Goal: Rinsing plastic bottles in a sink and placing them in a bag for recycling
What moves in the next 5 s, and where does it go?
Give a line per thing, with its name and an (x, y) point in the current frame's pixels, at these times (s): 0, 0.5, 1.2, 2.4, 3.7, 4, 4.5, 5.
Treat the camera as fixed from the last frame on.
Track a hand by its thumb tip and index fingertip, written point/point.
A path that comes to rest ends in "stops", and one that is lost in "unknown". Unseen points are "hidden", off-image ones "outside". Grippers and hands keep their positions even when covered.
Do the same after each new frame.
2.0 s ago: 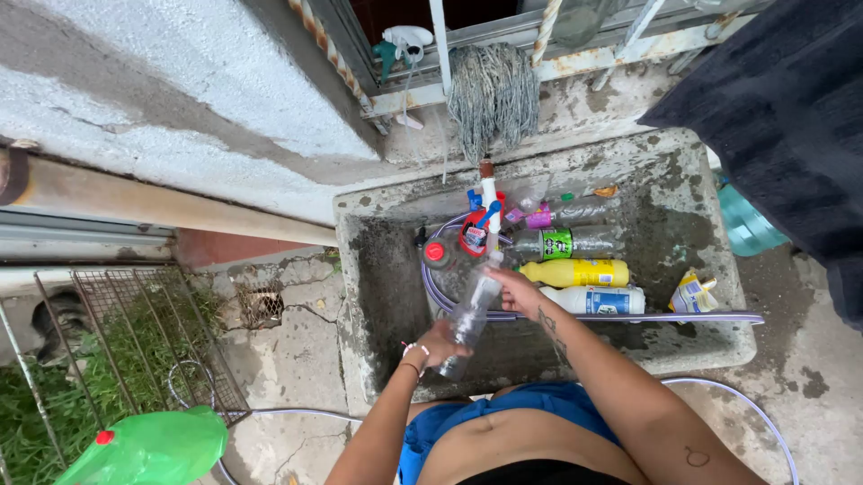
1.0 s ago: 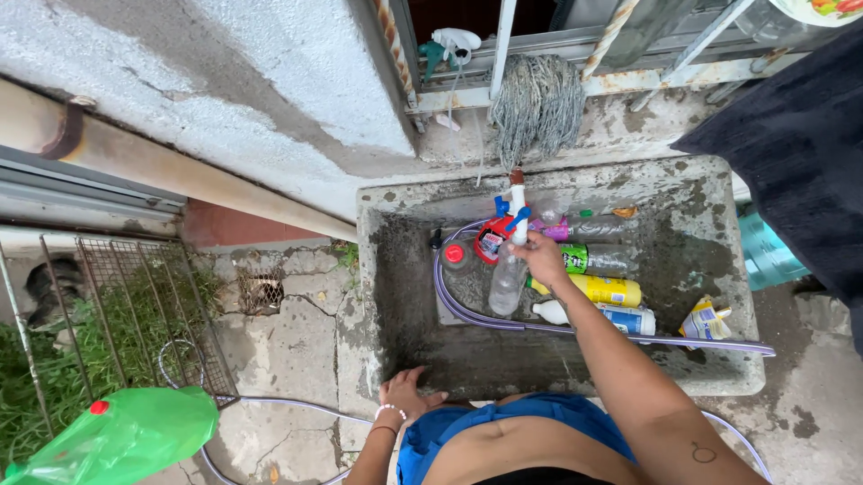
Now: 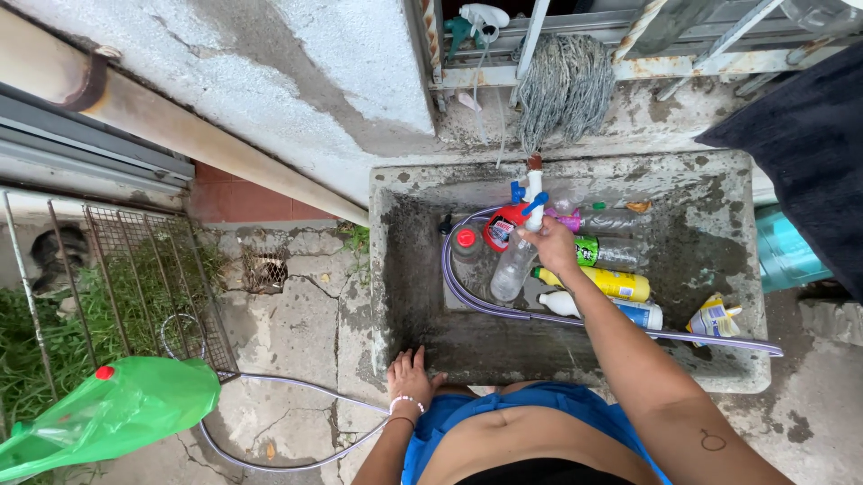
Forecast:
clear plastic bottle: (514, 267) (513, 277) (431, 265) (435, 320) (439, 331) stops
left hand: (445, 374)/(421, 345) (446, 365)/(429, 348) (446, 291)/(436, 245) (438, 290)/(454, 326) (419, 344)/(424, 338) stops
right hand: (517, 230)/(525, 228) (530, 256)/(533, 247) (554, 302)/(585, 274) (501, 354)/(506, 350) unknown

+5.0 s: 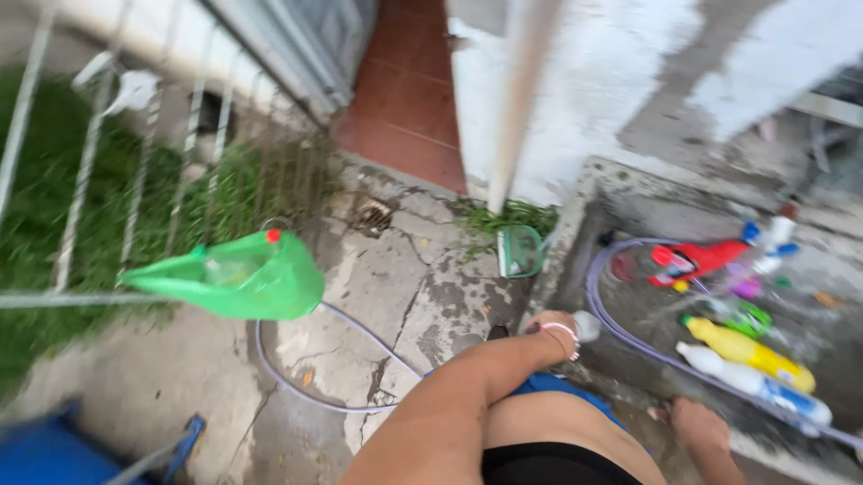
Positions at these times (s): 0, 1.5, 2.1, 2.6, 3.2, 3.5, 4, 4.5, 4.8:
clear plastic bottle: (583, 326) hidden (582, 318) (588, 326) (598, 313) (605, 325) (594, 326) (611, 292) (624, 298)
left hand: (559, 331)/(559, 327) (574, 327)/(576, 312) (564, 325)/(558, 318) (572, 321)/(571, 315) (576, 322)/(576, 312) (588, 337)/(584, 317) (576, 322)/(579, 310) (589, 317)/(586, 277) (595, 318)/(607, 270)
right hand: (651, 409)/(672, 413) (651, 405)/(666, 413) (700, 419)/(699, 417) (694, 403)/(688, 400) (705, 409)/(702, 410) (707, 412)/(705, 411) (703, 399)/(708, 390) (707, 389)/(702, 379) (703, 390)/(696, 383)

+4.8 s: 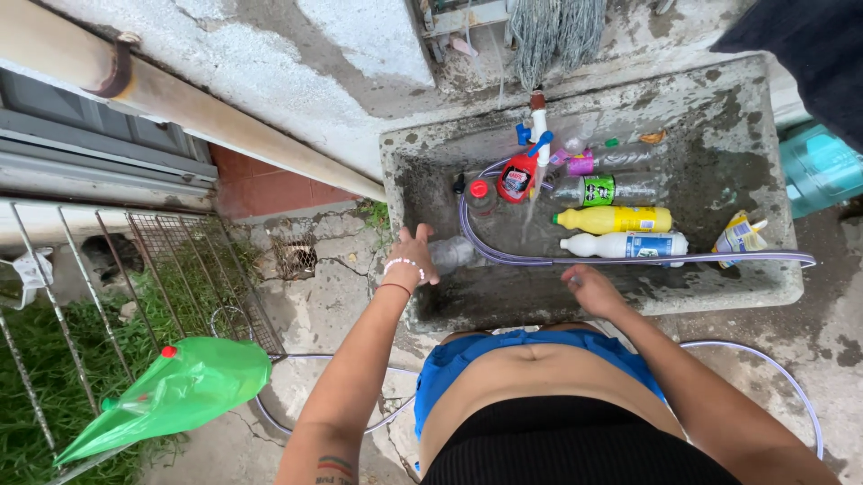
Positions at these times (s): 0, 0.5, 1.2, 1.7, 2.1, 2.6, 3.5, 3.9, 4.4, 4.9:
clear plastic bottle: (452, 253) (481, 218) (437, 215) (425, 209) (420, 214) (429, 240) (192, 337) (133, 436) (65, 474) hidden
green plastic bag: (175, 392) (175, 392) (175, 392) (175, 392) (175, 392) (175, 392) (168, 399) (176, 413) (172, 420) (189, 410)
left hand: (435, 284)/(429, 237) (512, 241)/(453, 170) (459, 225)/(405, 183) (409, 206)/(347, 188) (346, 202)/(353, 200) (357, 257)/(362, 237) (219, 379)/(226, 373) (249, 426)/(233, 414) (232, 448)/(212, 438) (230, 442)/(208, 437)
right hand: (567, 285)/(564, 281) (488, 250)/(488, 196) (551, 210)/(545, 206) (529, 224)/(521, 211) (533, 225)/(535, 197) (546, 210)/(538, 195) (210, 309)/(209, 300) (132, 408)/(128, 403) (72, 465)/(64, 456) (148, 423)/(136, 434)

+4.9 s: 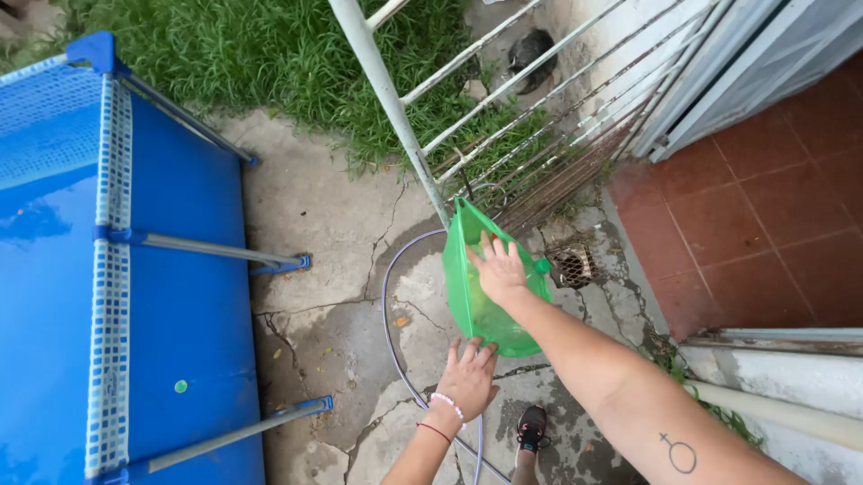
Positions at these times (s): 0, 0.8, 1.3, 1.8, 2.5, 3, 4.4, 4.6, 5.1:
green plastic bag: (491, 287) (520, 274) stops
left hand: (497, 387)/(495, 353) outside outside outside outside outside outside outside outside
right hand: (490, 266)/(468, 246) outside outside outside outside outside outside outside outside

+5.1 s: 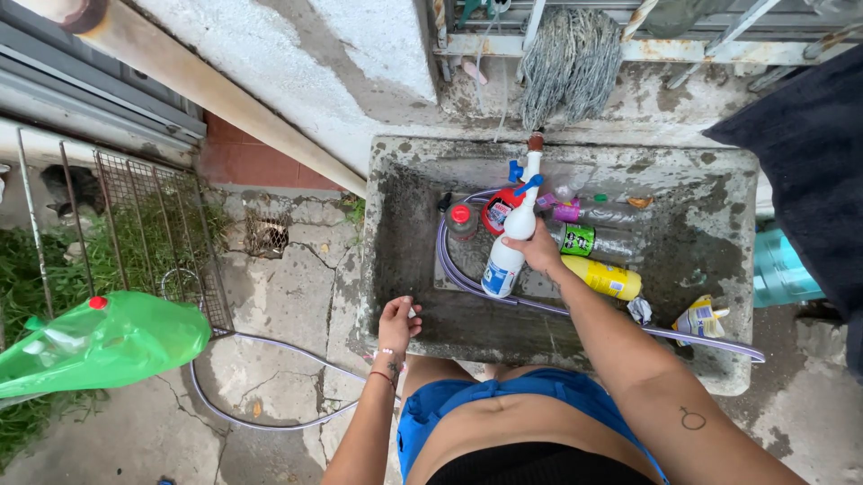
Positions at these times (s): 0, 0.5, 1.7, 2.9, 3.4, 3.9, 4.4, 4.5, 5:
white plastic bottle: (510, 249) (509, 244) (505, 267) (485, 225) (492, 246) (485, 275) (460, 272) (468, 274) (526, 245)
blue and white bottle label: (498, 279) (496, 272) (493, 298) (520, 274) (545, 254) (564, 242) (651, 297) (650, 298) (644, 291)
left hand: (407, 297)/(410, 299) (416, 310)/(416, 308) (489, 311)/(465, 284) (527, 267)/(478, 232) (538, 285)/(493, 231) (507, 271)/(467, 237) (485, 284)/(459, 251) (492, 280)/(470, 259) (486, 272)/(460, 243)
right hand: (498, 238)/(525, 219) (499, 236)/(525, 218) (495, 253)/(524, 235) (537, 246)/(536, 244) (574, 220)/(566, 220) (614, 216)/(609, 217) (703, 305)/(714, 299) (695, 289)/(728, 275) (511, 232)/(529, 219)

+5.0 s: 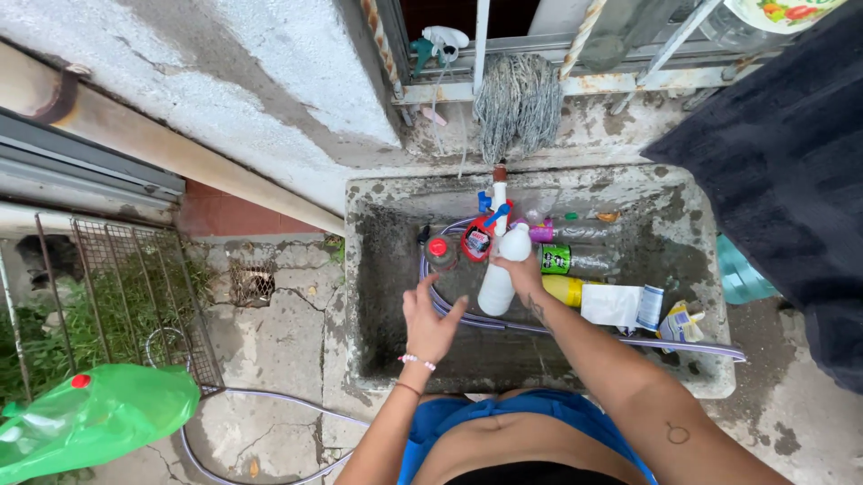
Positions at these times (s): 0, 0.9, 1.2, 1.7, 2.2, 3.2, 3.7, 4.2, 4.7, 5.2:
white plastic bottle: (503, 272) (491, 280) (489, 281) (504, 285) (556, 318) (583, 324) (594, 330) (623, 325) stops
left hand: (466, 305)/(439, 278) (444, 353)/(440, 350) (439, 352)/(435, 350) (437, 350)/(434, 347) (472, 257)/(478, 262) (487, 262)/(489, 249) (488, 252)/(493, 251) (467, 278)/(465, 269) (432, 307)/(441, 312) (428, 307)/(443, 314)
right hand: (489, 261)/(504, 246) (478, 271)/(492, 258) (477, 270)/(492, 259) (481, 277)/(500, 261) (499, 288)/(508, 301) (535, 288)/(497, 310) (566, 271)/(505, 295) (566, 254)/(533, 304) (576, 253)/(521, 297) (577, 259)/(528, 301)

